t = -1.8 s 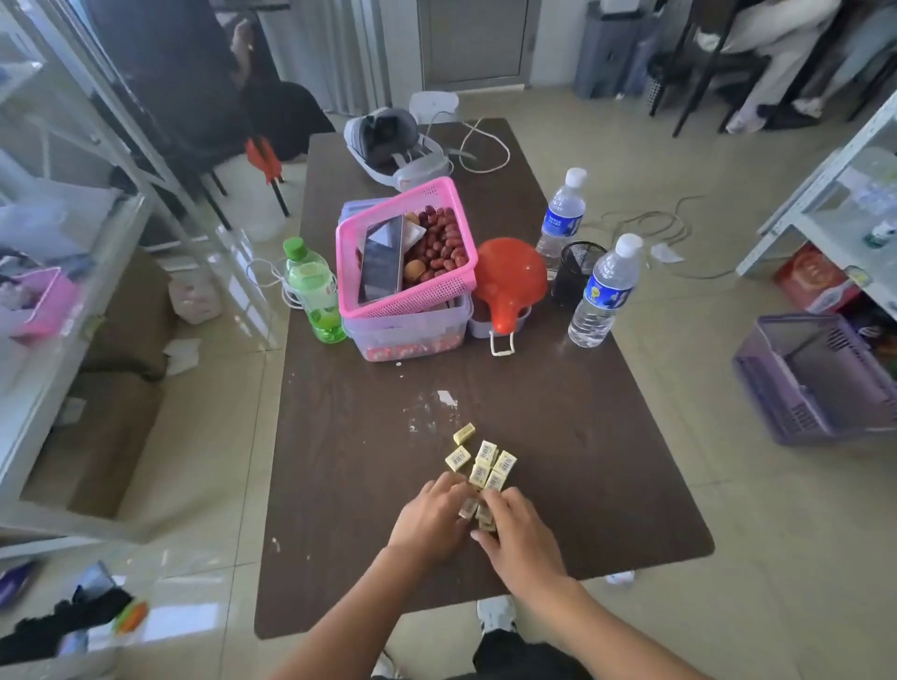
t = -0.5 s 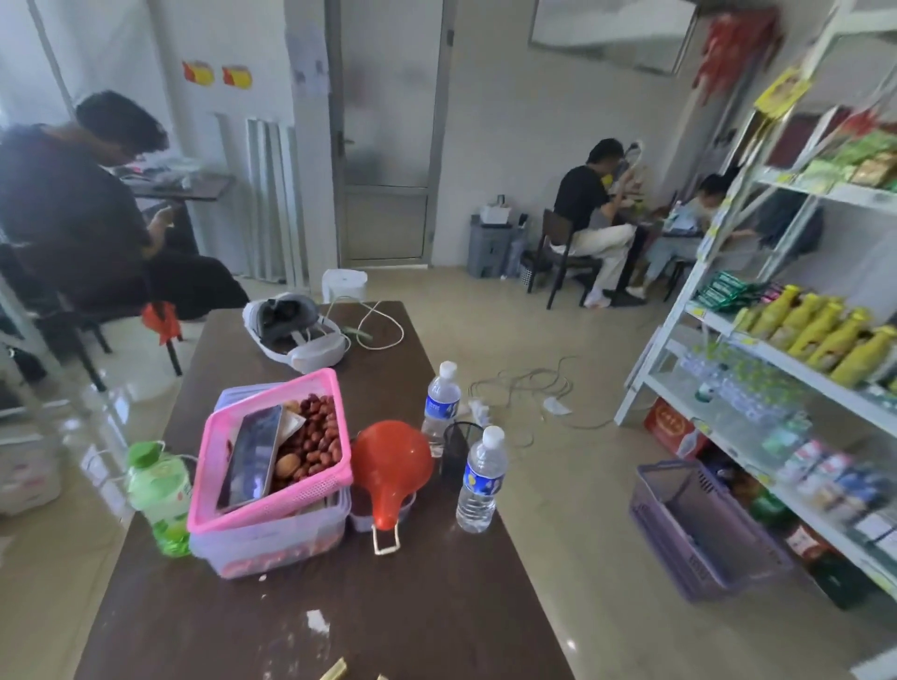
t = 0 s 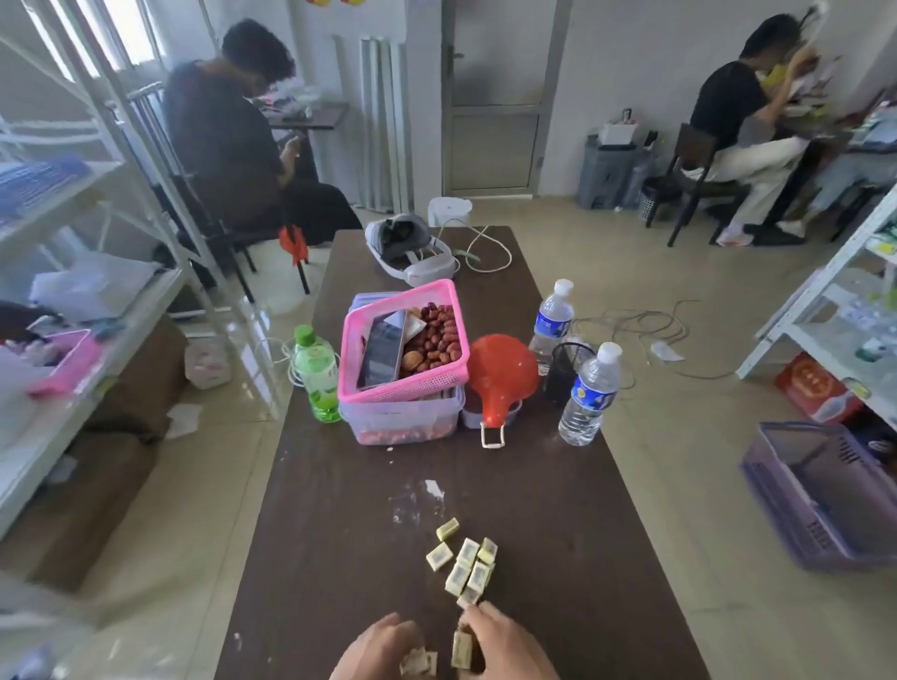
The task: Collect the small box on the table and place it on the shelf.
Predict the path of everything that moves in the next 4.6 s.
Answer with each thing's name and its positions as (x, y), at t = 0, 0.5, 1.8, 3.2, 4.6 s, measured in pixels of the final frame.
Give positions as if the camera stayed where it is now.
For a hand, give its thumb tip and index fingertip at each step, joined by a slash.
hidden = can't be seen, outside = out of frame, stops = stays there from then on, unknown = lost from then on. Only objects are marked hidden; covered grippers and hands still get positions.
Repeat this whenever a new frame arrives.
small yellow box: hidden (472, 645) outside hidden hidden

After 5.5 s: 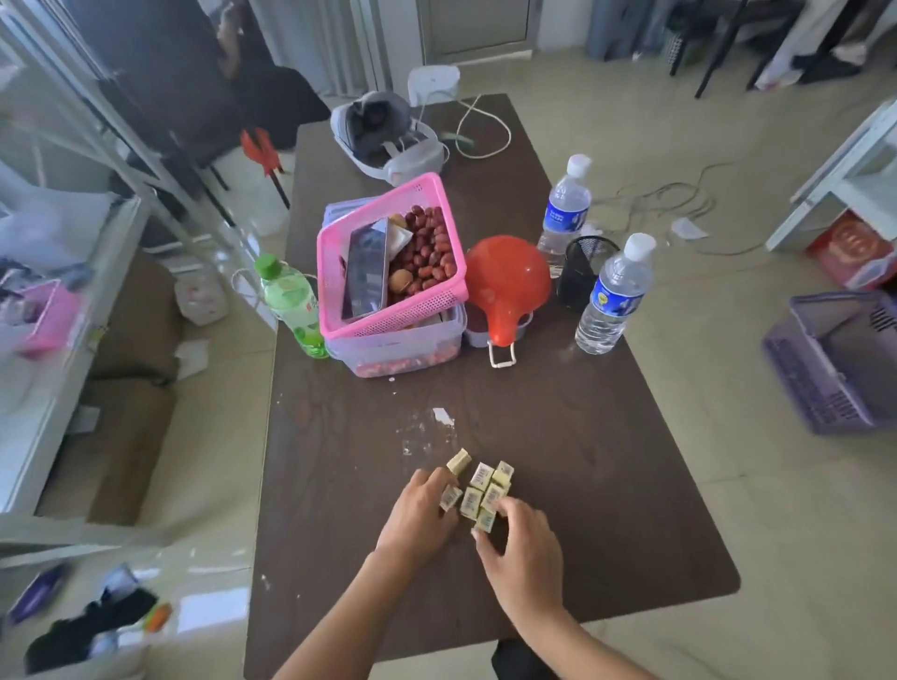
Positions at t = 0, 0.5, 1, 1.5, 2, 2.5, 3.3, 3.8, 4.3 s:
pair of small yellow boxes: (450, 496) (465, 500) (441, 503) (435, 536) (430, 559) (427, 555) (415, 558) (419, 560) (427, 576)
small yellow box: (492, 498) (492, 498) (491, 482) (488, 479) (490, 479) (489, 485) stops
left hand: (451, 512)/(457, 487) (478, 505)/(473, 484) (452, 508)/(439, 477) (430, 540)/(436, 520) (418, 555)/(413, 534) (436, 559)/(423, 534) (417, 558)/(409, 525) (404, 539)/(415, 527) (446, 564)/(426, 573)
right hand: (472, 541)/(489, 514) (479, 523)/(501, 502) (491, 485)/(500, 483) (491, 493)/(482, 471) (480, 494)/(481, 468) (493, 503)/(478, 477) (488, 499)/(477, 471) (482, 498)/(477, 469) (487, 504)/(484, 474)

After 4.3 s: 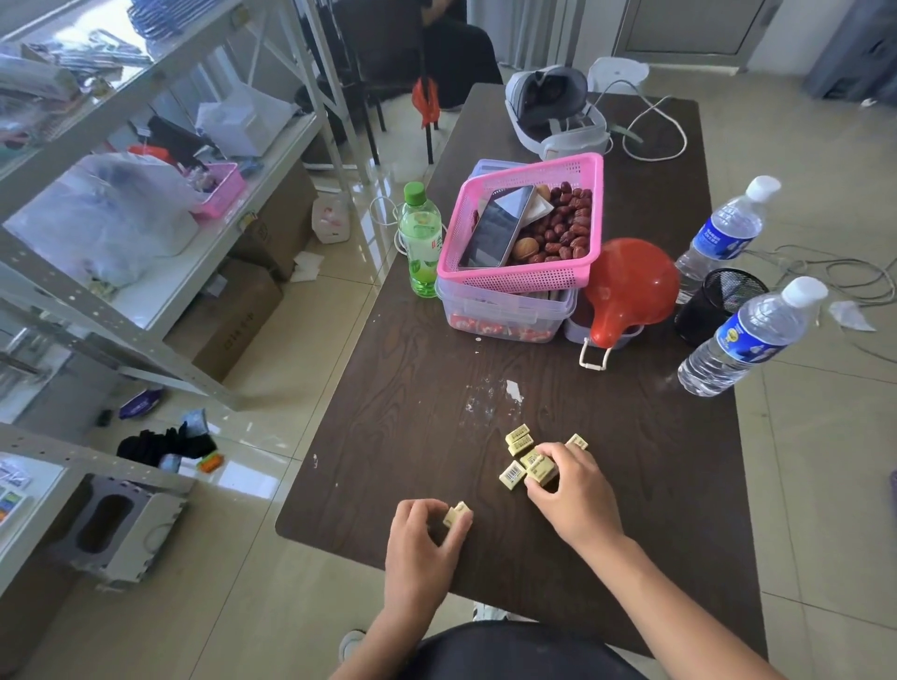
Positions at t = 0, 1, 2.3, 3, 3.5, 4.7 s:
pair of small yellow boxes: (455, 516) (44, 562) outside outside stops
small yellow box: (541, 470) (76, 473) outside stops
pair of small yellow boxes: (513, 474) hidden hidden hidden hidden (538, 452)
left hand: (474, 516)/(452, 515) (46, 571)/(52, 536) outside outside outside (514, 481)/(515, 467)
right hand: (530, 484)/(537, 456) (79, 508)/(27, 470) outside outside outside (553, 448)/(548, 438)

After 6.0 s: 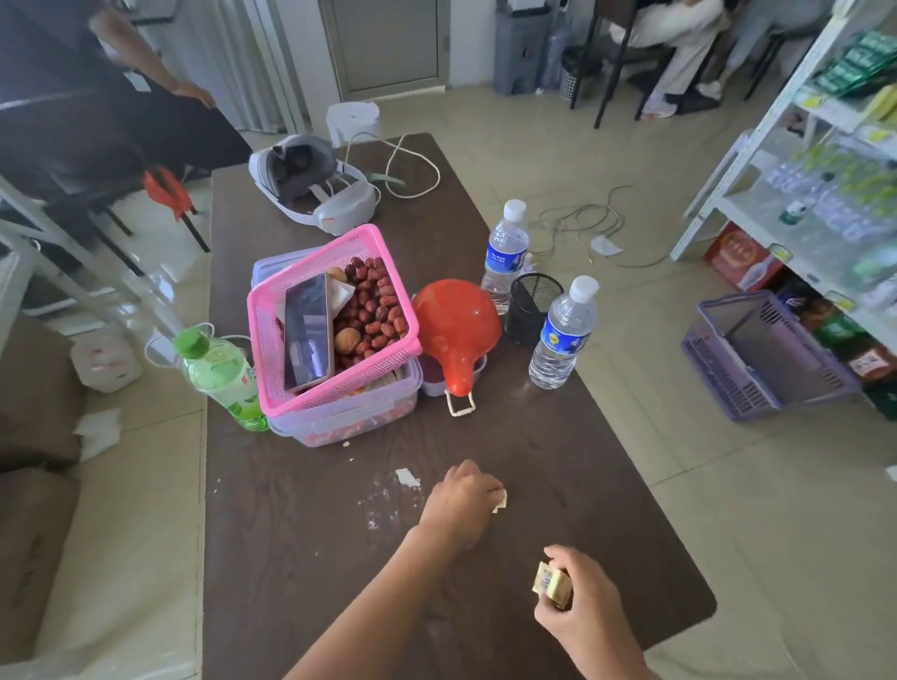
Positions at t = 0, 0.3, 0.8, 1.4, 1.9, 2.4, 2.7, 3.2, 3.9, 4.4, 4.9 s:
small yellow box: (499, 499) (492, 500) (413, 615) outside hidden hidden hidden hidden hidden hidden hidden
pair of small yellow boxes: (552, 583) (586, 604) (537, 576) outside hidden hidden hidden hidden hidden hidden hidden
left hand: (498, 490)/(501, 498) (496, 516)/(509, 479) (426, 629)/(419, 601) outside unknown
right hand: (547, 622)/(545, 564) (583, 653)/(579, 590) (542, 615)/(517, 566) outside unknown

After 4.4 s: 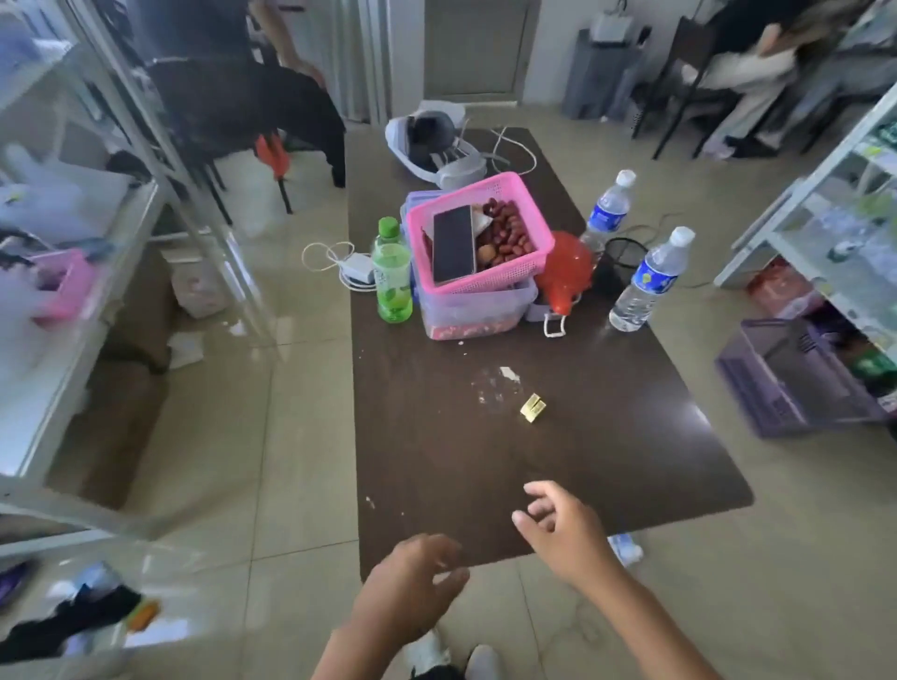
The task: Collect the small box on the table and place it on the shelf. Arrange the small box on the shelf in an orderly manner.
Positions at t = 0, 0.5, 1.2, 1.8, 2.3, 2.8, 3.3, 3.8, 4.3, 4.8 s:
small yellow box: (530, 405) (530, 405) (541, 446) (276, 578) outside outside hidden hidden hidden outside
small yellow box: (537, 411) (537, 411) (560, 433) (334, 503) outside hidden outside outside outside outside
left hand: (467, 568)/(463, 556) (522, 523)/(516, 518) (564, 429)/(558, 411) (276, 604)/(265, 558) outside outside unknown
right hand: (513, 519)/(519, 495) (528, 425)/(556, 389) (555, 449)/(542, 421) (358, 541)/(324, 500) outside unknown

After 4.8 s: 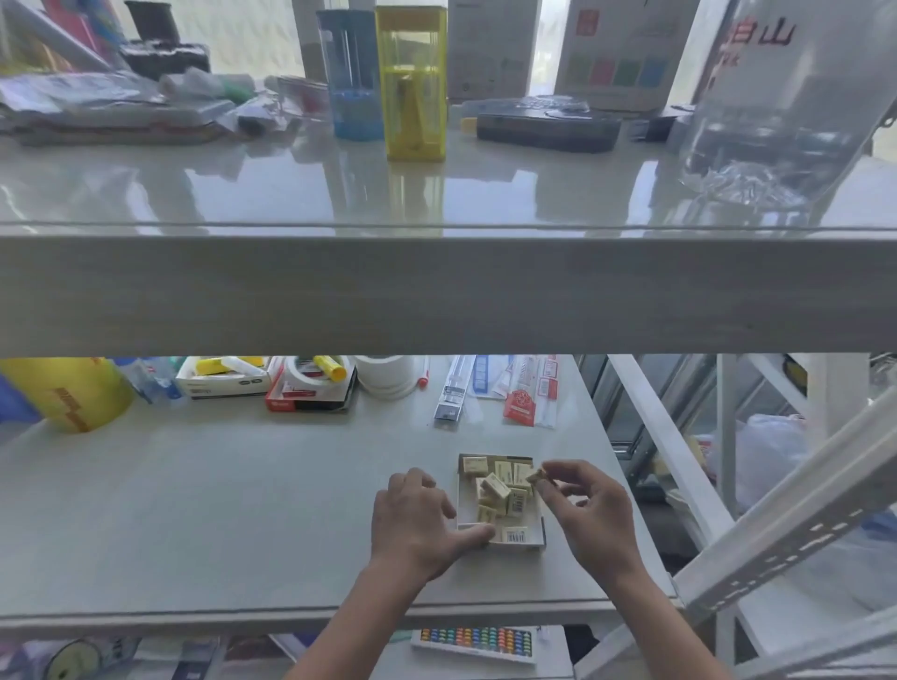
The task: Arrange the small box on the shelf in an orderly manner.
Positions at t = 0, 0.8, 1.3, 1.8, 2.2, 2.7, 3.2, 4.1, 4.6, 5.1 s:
small yellow box: (535, 477) (559, 492) (555, 500) (494, 516) (471, 533) (477, 540) (468, 544) stops
left hand: (496, 526)/(452, 518) (490, 522)/(457, 530) (508, 464)/(464, 474) (498, 545)/(470, 478) (480, 548)/(467, 514) (498, 554)/(466, 535) (493, 555)/(459, 541) (494, 557)/(463, 534) (493, 561)/(472, 529) (494, 559)/(471, 529)
right hand: (536, 484)/(540, 468) (558, 496)/(564, 486) (553, 504)/(559, 493) (492, 525)/(488, 507) (471, 543)/(455, 534) (492, 520)/(518, 535) (489, 532)/(511, 533) (488, 536)/(490, 550) (492, 511)/(488, 492) (534, 536)/(523, 530)

